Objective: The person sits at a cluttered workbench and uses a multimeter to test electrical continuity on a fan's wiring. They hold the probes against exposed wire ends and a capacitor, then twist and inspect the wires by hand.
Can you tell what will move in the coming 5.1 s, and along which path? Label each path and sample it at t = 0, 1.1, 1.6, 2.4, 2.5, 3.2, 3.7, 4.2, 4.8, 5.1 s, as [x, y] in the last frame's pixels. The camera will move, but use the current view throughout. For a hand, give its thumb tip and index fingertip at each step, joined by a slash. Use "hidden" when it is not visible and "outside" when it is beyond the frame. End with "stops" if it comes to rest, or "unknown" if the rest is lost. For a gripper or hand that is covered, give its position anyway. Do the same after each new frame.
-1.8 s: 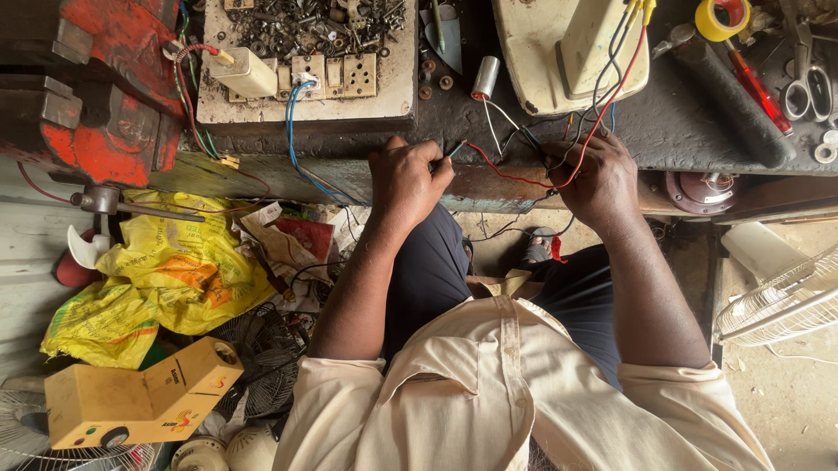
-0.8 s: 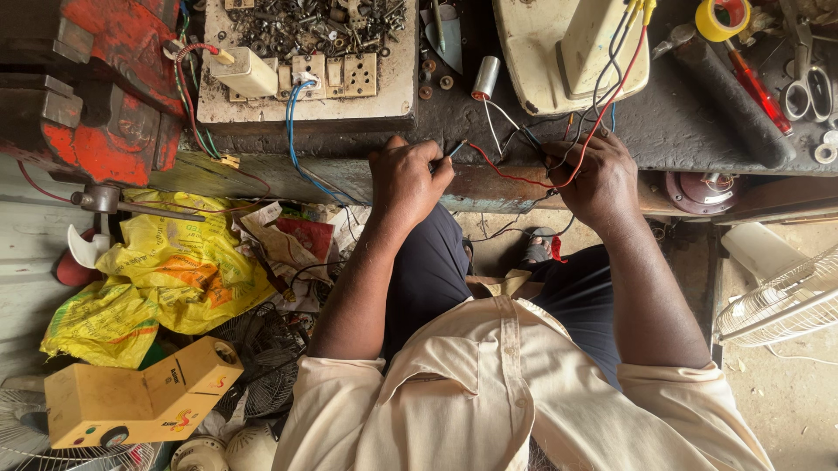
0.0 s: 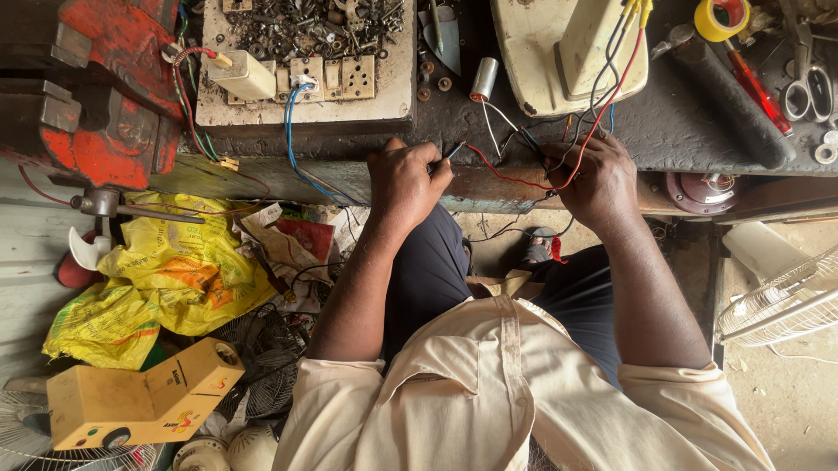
left hand: [448, 164]/[438, 167] [447, 163]/[438, 167] [447, 162]/[438, 167] [449, 163]/[438, 169] [449, 161]/[439, 168] [451, 164]/[448, 146] [448, 166]/[454, 150] [457, 165]/[460, 149] stops
right hand: [552, 164]/[547, 150] [553, 164]/[548, 149] [553, 163]/[548, 149] [553, 166]/[548, 151] [552, 165]/[547, 152] [553, 168]/[548, 151] [555, 168]/[551, 153] [562, 168]/[564, 153] stops

